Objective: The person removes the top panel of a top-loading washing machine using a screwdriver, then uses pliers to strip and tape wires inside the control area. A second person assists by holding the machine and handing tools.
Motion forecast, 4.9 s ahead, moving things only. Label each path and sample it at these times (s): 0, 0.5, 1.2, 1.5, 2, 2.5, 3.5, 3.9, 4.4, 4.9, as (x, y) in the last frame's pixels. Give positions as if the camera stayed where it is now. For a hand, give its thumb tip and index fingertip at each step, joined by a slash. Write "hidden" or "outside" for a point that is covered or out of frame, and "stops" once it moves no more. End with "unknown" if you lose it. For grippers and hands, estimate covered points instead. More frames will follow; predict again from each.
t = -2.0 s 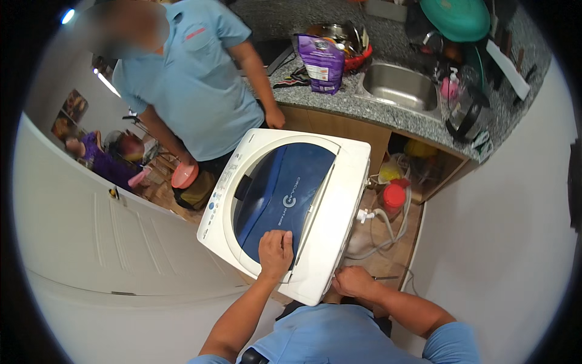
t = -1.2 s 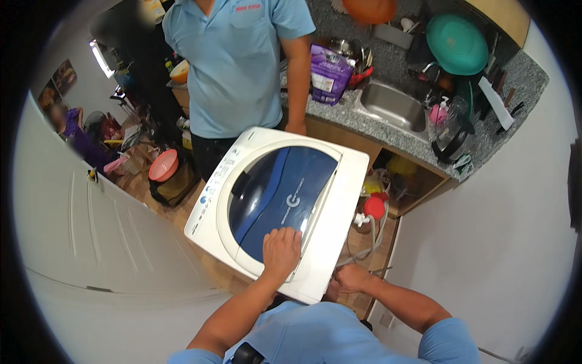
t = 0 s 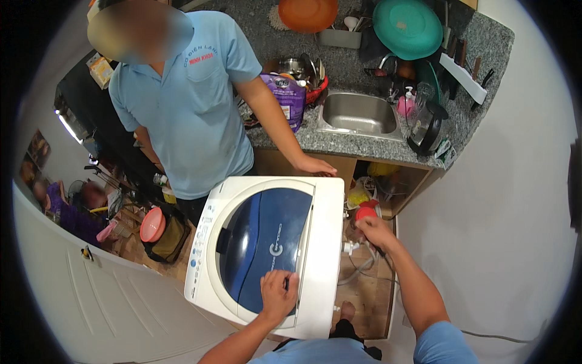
black-handled screwdriver: (382, 249) (370, 224) (358, 220) (363, 224) (375, 234) (392, 251) (353, 267) (347, 276) (322, 202) (305, 162)
left hand: (297, 276)/(290, 281) (307, 179)/(302, 185) (314, 184)/(310, 181) (312, 184)/(308, 181) (352, 209)/(323, 182) (381, 273)/(372, 282) (318, 281)/(326, 274) (329, 273)/(331, 271) (260, 208)/(264, 208) (272, 127)/(272, 125)
right hand: (356, 223)/(355, 228) (347, 215)/(349, 226) (351, 216)/(355, 224) (348, 214)/(351, 224) (337, 217)/(342, 223) (410, 203)/(396, 219) (391, 256)/(376, 257) (381, 270)/(366, 269) (328, 212)/(325, 214) (299, 179)/(311, 171)

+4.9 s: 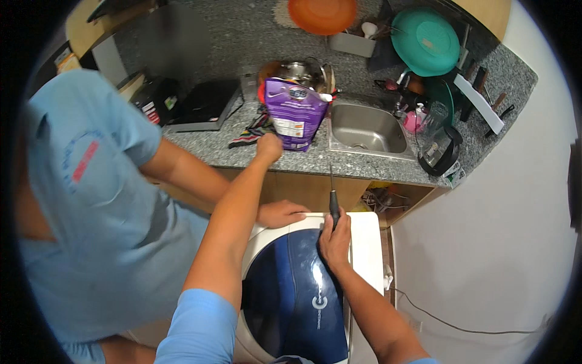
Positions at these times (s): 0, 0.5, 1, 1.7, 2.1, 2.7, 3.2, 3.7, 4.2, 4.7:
black-handled screwdriver: (333, 197) (334, 203) (344, 196) outside outside outside outside outside outside outside
left hand: (276, 146)/(275, 144) (266, 152)/(268, 149) (264, 153)/(260, 143) (364, 358)/(380, 338) (367, 357)/(378, 339) (369, 357)/(377, 340) (371, 360)/(379, 344) (370, 360)/(379, 341) (377, 362)/(370, 345) outside/(372, 350)
right hand: (328, 218)/(338, 207) (329, 224)/(339, 213) (341, 211)/(339, 211) outside outside outside outside outside outside outside

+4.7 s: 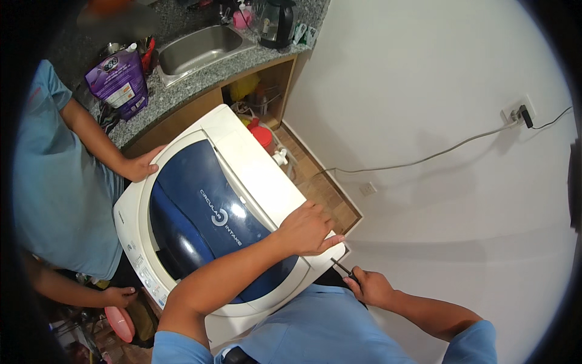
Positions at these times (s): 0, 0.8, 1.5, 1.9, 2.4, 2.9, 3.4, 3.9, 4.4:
black-handled screwdriver: (351, 275) (347, 268) (336, 227) (318, 216) (303, 222) (302, 227) (338, 181) (257, 88) (224, 89)
left hand: (341, 241)/(323, 231) (328, 240)/(318, 229) (312, 280)/(313, 238) (311, 250)/(292, 217) (293, 230)/(231, 218) (296, 229)/(236, 215) (305, 212)/(251, 199) (251, 162)/(196, 174) (242, 140)/(192, 153)
right hand: (345, 282)/(355, 278) (346, 275)/(354, 273) (329, 228)/(326, 238) (313, 222)/(309, 221) (304, 226)/(305, 232) (301, 237)/(304, 242) (332, 188)/(334, 192) (267, 90)/(252, 82) (240, 85)/(230, 86)

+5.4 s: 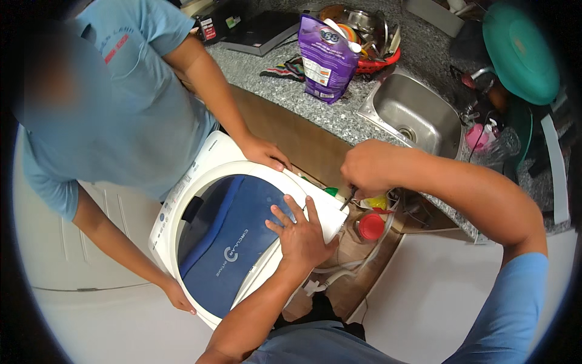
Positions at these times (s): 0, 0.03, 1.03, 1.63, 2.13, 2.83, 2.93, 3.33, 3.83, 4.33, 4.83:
black-handled screwdriver: (351, 197) (351, 195) (336, 192) (342, 254) (354, 254) (350, 213) (353, 217) (352, 215) (349, 216) (344, 214) (338, 211)
long white washer top panel: (287, 269) (287, 269) (287, 269) (287, 269) (287, 271) (277, 271) (277, 273) (277, 274) (275, 280) (273, 278) (283, 271)
left hand: (334, 240)/(303, 200) (335, 240)/(304, 199) (324, 242)/(296, 200) (330, 242)/(294, 195) (291, 305)/(255, 264) (327, 253)/(285, 210) (331, 248)/(292, 205) (334, 249)/(302, 208) (334, 249)/(303, 211) (331, 248)/(301, 208) (337, 229)/(308, 196)
right hand: (361, 197)/(359, 183) (361, 196)/(359, 183) (327, 155)/(334, 173) (337, 228)/(332, 234) (346, 220)/(346, 229) (324, 192)/(342, 195) (322, 197)/(342, 197) (323, 201)/(341, 192) (323, 202)/(342, 191) (320, 206)/(336, 191) (319, 201)/(332, 190)

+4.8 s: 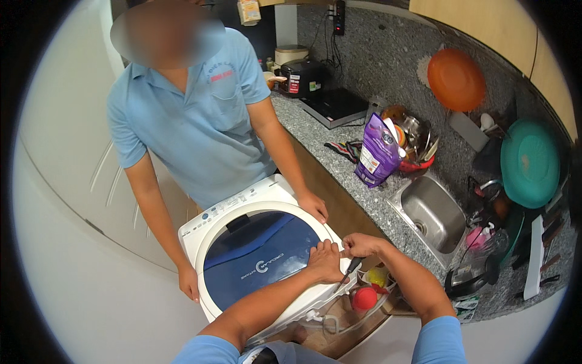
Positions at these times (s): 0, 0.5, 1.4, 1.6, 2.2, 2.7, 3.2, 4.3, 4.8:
black-handled screwdriver: (350, 269) (352, 280) (363, 277) (375, 283) (444, 321) (366, 185) (363, 160) (430, 263) outside
long white washer top panel: (296, 296) (295, 298) (296, 300) (309, 301) (350, 259) (351, 139) (355, 146) (346, 158) (346, 158)
left hand: (346, 281)/(333, 250) (345, 263)/(348, 252) (338, 254)/(339, 241) (300, 314)/(295, 288) (339, 240)/(353, 216) (235, 313)/(237, 303) outside/(201, 363) (211, 362)/(213, 358) (190, 306)/(191, 304)
right hand: (339, 258)/(351, 253) (349, 261)/(354, 258) (354, 254)/(367, 257) (361, 259)/(374, 261) (446, 282)/(435, 256) (375, 175)/(367, 180) (360, 161)/(352, 156) (440, 256)/(433, 257) outside

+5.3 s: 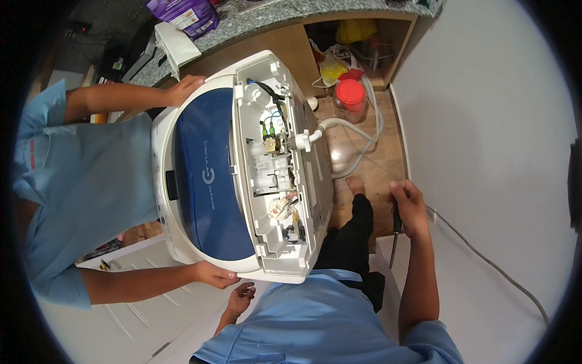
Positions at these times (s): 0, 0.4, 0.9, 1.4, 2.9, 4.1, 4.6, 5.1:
black-handled screwdriver: (397, 229) (388, 244) (385, 242) (403, 253) (388, 224) hidden hidden (490, 120)
grey power cord with plug: (477, 253) (477, 253) (477, 253) (477, 253) (477, 253) (477, 253) (472, 295) (406, 128)
left hand: (254, 289)/(253, 286) (244, 281)/(244, 283) (254, 283)/(253, 281) (268, 279)/(268, 276) (276, 266)/(277, 264) (245, 243)/(250, 248) (248, 258)/(250, 259) (271, 262)/(275, 260)
right hand: (392, 183)/(391, 191) (381, 210)/(384, 215) (373, 210)/(380, 214) (384, 224)/(393, 229) (398, 199)/(400, 185) unknown

